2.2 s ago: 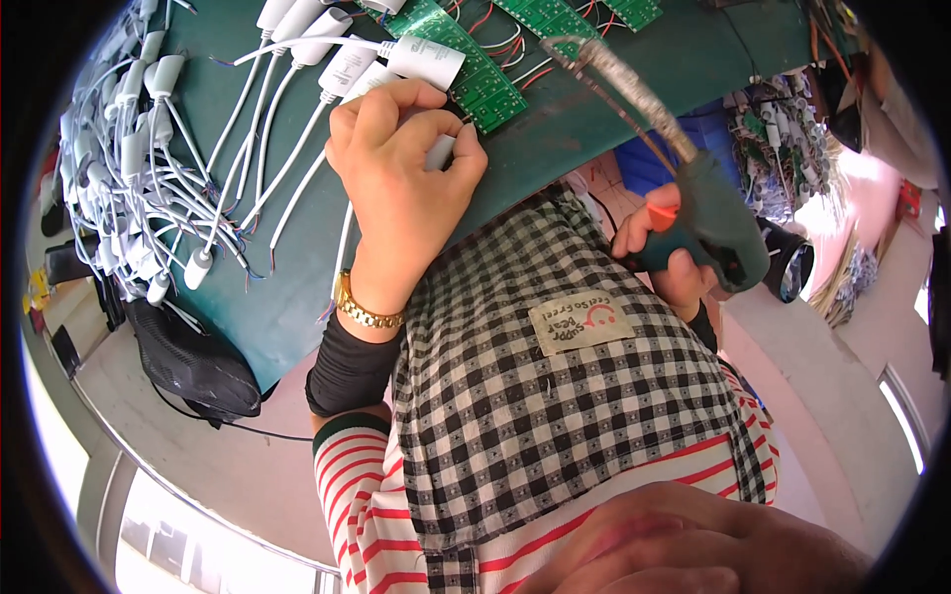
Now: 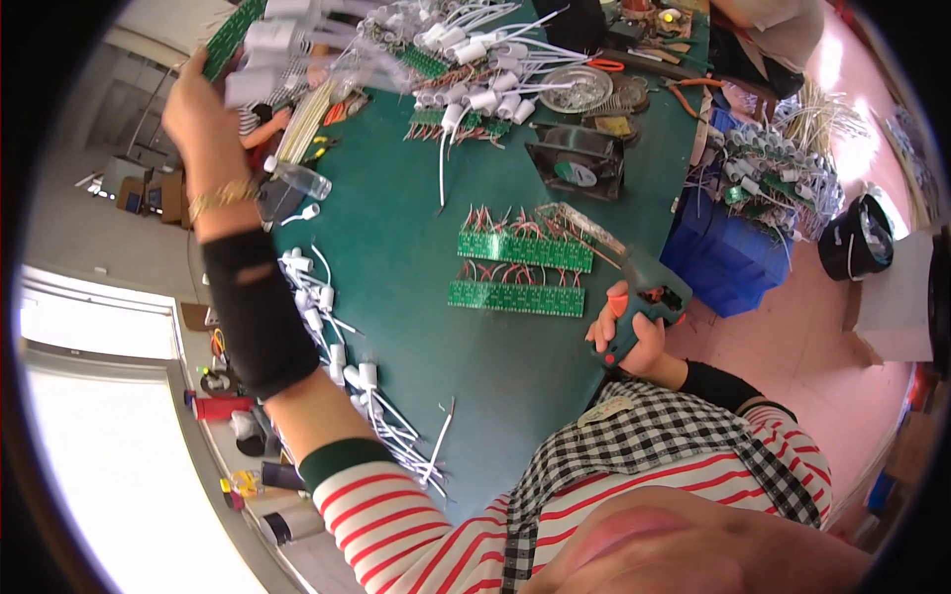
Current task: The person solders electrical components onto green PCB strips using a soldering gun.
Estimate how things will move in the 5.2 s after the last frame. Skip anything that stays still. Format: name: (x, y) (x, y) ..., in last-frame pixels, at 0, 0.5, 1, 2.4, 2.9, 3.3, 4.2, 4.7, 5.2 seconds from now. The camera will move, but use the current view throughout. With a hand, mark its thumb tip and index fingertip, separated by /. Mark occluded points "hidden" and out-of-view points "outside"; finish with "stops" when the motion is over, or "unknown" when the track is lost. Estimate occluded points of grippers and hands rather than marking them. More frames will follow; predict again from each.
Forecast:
dark green soldering gun: (648, 291) (652, 298) (647, 297) (573, 193) (549, 227) (579, 285) (616, 238) (536, 185) (566, 294)
green PCB strip with attached white sockets: (238, 33) (416, 67) (435, 62) hidden hidden hidden hidden hidden hidden
white socket with cable: hidden hidden hidden (413, 403) (413, 403) (413, 403) hidden hidden (411, 382)
left hand: (211, 49)/(222, 49) (397, 77)/(409, 81) (407, 93)/(403, 96) (371, 409)/(372, 384) (409, 331)/(399, 317) (438, 364)/(428, 350) (469, 384)/(456, 376) (476, 385)/(467, 372) (467, 362)/(463, 357)
right hand: (645, 314)/(615, 286) (641, 330)/(610, 301) (640, 327)/(601, 302) (572, 224)/(547, 218) (549, 254)/(534, 253) (572, 306)/(549, 302) (617, 269)/(596, 255) (543, 220)/(513, 201) (570, 343)/(547, 321)

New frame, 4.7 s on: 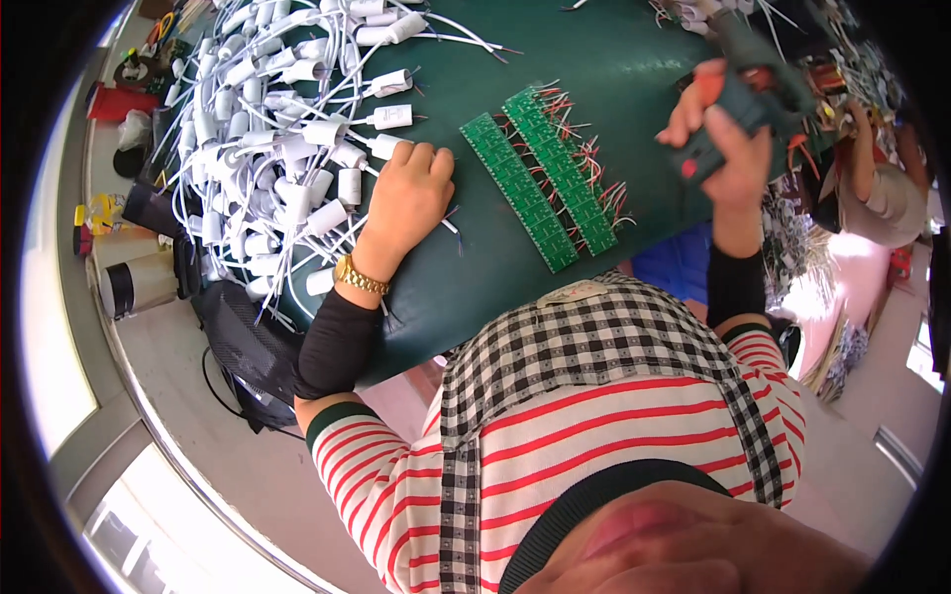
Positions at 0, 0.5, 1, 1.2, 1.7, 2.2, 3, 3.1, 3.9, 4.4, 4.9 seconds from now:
dark green soldering gun: (750, 86) (656, 170) (636, 196) (626, 192) (619, 188) (647, 176) (660, 170) (654, 172) (647, 179) (639, 182) (624, 191)
left hand: (441, 171)/(444, 151) (458, 140)/(459, 132) (466, 132)/(466, 126) (467, 133)/(466, 127) (465, 129)/(465, 124) (466, 127)/(464, 122) (464, 134)/(459, 128) (462, 137)/(458, 131) (461, 155)/(466, 136) (461, 150)/(465, 139) (466, 147)/(465, 141)
right hand: (729, 111)/(702, 63) (622, 214)/(607, 172) (602, 237)/(596, 229) (599, 235)/(594, 228) (600, 234)/(586, 214) (623, 223)/(597, 179) (648, 209)/(616, 176) (647, 212)/(613, 178) (634, 227)/(602, 181) (630, 228)/(595, 185) (611, 239)/(589, 211)

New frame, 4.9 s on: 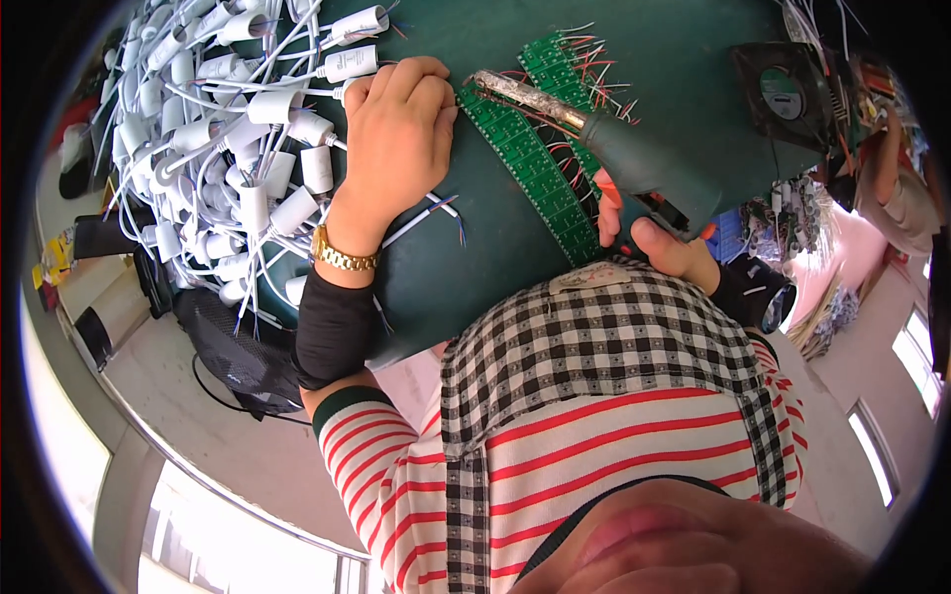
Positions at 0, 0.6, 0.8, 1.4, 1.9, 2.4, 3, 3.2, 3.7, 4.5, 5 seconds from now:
dark green soldering gun: (645, 169) (628, 165) (628, 165) (657, 163) (670, 164) (678, 189) (713, 180) (729, 166) (729, 146) (714, 163) (656, 176)
green PCB strip with red and white wires: (532, 169) (532, 169) (532, 169) (532, 169) (532, 169) (532, 169) (532, 169) (532, 169) (545, 205) (525, 165) (528, 164)
green PCB strip with red and white wires: (565, 86) (565, 86) (565, 86) (565, 86) (565, 86) (565, 86) (565, 86) (565, 86) (583, 143) (571, 117) (571, 117)
white socket with cable: hidden (434, 113) (433, 112) (434, 112) (431, 105) (410, 117) (410, 117) (410, 117) (410, 117) hidden hidden
left hand: (448, 111)/(446, 104) (443, 109)/(439, 103) (443, 106)/(438, 104) (442, 103)/(438, 103) (439, 102)/(434, 101) (420, 34)/(406, 28) (463, 21)/(473, 1) (483, 94)/(504, 78) (530, 153)/(533, 133) (454, 126)/(451, 120) (454, 123)/(451, 118)
right hand: (629, 228)/(601, 188) (616, 227)/(588, 183) (611, 225)/(595, 195) (639, 220)/(601, 157) (653, 223)/(615, 157) (649, 234)/(633, 178) (684, 212)/(660, 154) (705, 206)/(674, 144) (709, 191)/(670, 130) (684, 211)/(652, 148) (629, 234)/(603, 185)

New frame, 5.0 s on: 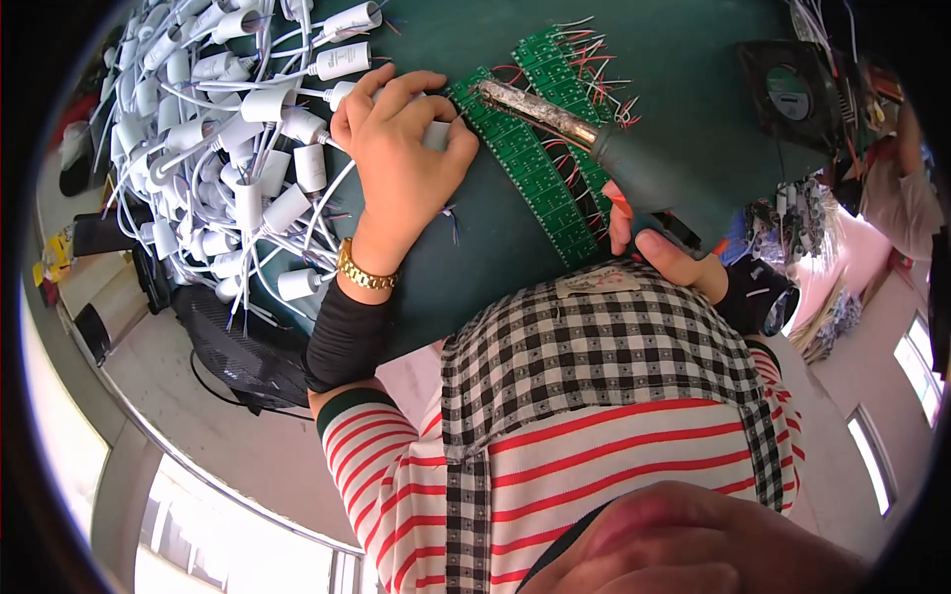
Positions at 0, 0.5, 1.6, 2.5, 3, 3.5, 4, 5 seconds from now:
dark green soldering gun: (660, 181) (639, 182) (660, 188) (641, 184) (684, 209) (677, 209) (693, 224) (650, 204)
white socket with cable: (435, 135) (441, 137) (441, 133) (443, 125) (442, 112) (422, 102) (404, 116) hidden
left hand: (451, 124)/(448, 119) (452, 125)/(447, 123) (453, 118)/(449, 119) (450, 113)/(446, 114) (450, 104)/(444, 103) (438, 99)/(432, 95) (284, 78)/(287, 45) (458, 120)/(452, 117)
right hand: (631, 241)/(605, 190) (618, 242)/(605, 205) (629, 248)/(601, 190) (615, 241)/(608, 238) (666, 272)/(626, 200) (661, 255)/(625, 202) (675, 264)/(647, 211) (628, 250)/(595, 204)

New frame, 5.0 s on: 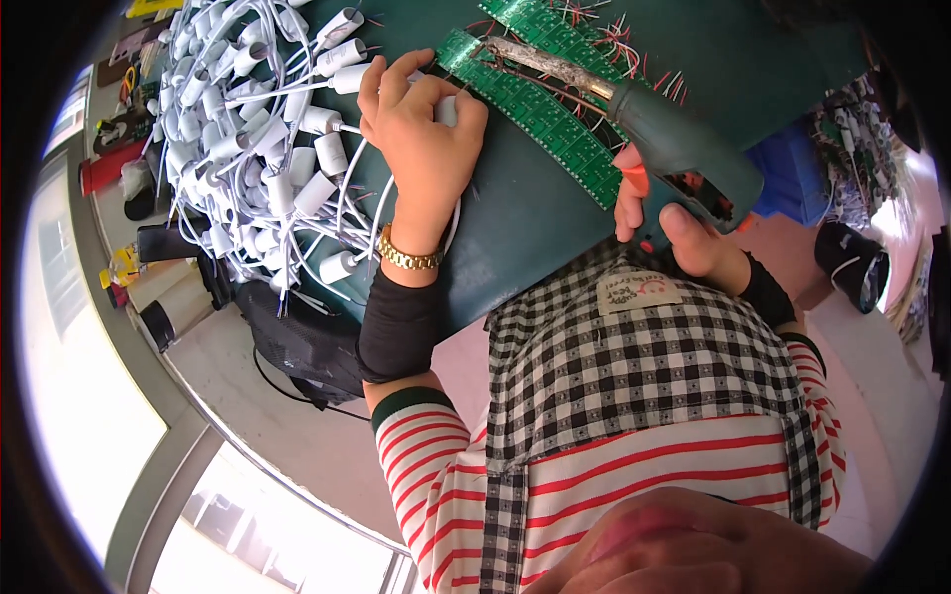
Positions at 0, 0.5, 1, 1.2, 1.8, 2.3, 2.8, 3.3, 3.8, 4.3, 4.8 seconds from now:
dark green soldering gun: (681, 148) (652, 135) (644, 144) (642, 144) (665, 147) (651, 143) (643, 146) (658, 138) (649, 141) (642, 140) (688, 148)
white socket with cable: (446, 110) (453, 103) (459, 102) (459, 102) (461, 99) (452, 101) stops
right hand: (660, 209)/(615, 158) (635, 198)/(604, 163) (620, 210)/(615, 188) (617, 217)/(609, 190) (648, 211)/(618, 168) (638, 205)/(615, 172) (630, 210)/(613, 187) (644, 206)/(609, 160) (633, 206)/(607, 168) (621, 212)/(609, 182) (671, 215)/(630, 159)

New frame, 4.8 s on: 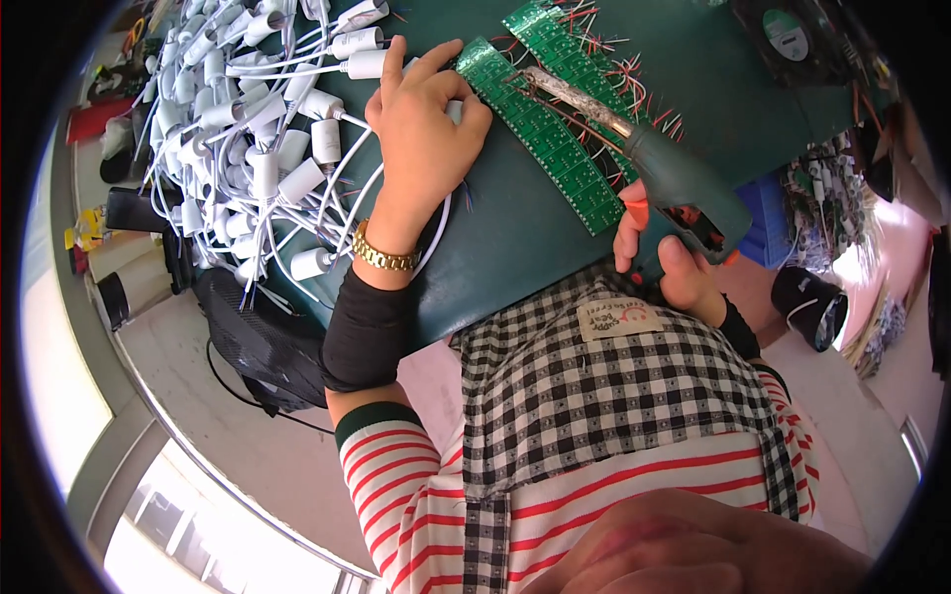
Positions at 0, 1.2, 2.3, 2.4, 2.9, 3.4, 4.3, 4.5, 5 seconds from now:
dark green soldering gun: (684, 184) (723, 196) (716, 216) (716, 217) (706, 208) (669, 195) (656, 173) (645, 170) (638, 170)
white socket with cable: (453, 111) (447, 122) (410, 96) (410, 96) (410, 96) hidden hidden hidden hidden
white socket with cable: hidden hidden (361, 17) (352, 4) hidden (476, 100) (459, 109) stops
left hand: (467, 100)/(465, 98) (445, 162)/(435, 108) (377, 19)/(362, 3) (365, 5)/outside unknown
right hand: (663, 243)/(626, 189) (701, 247)/(666, 191) (697, 259)/(668, 208) (693, 261)/(668, 209) (684, 253)/(651, 201) (637, 249)/(620, 219) (632, 234)/(605, 180) (627, 225)/(601, 183) (607, 234)/(603, 201)

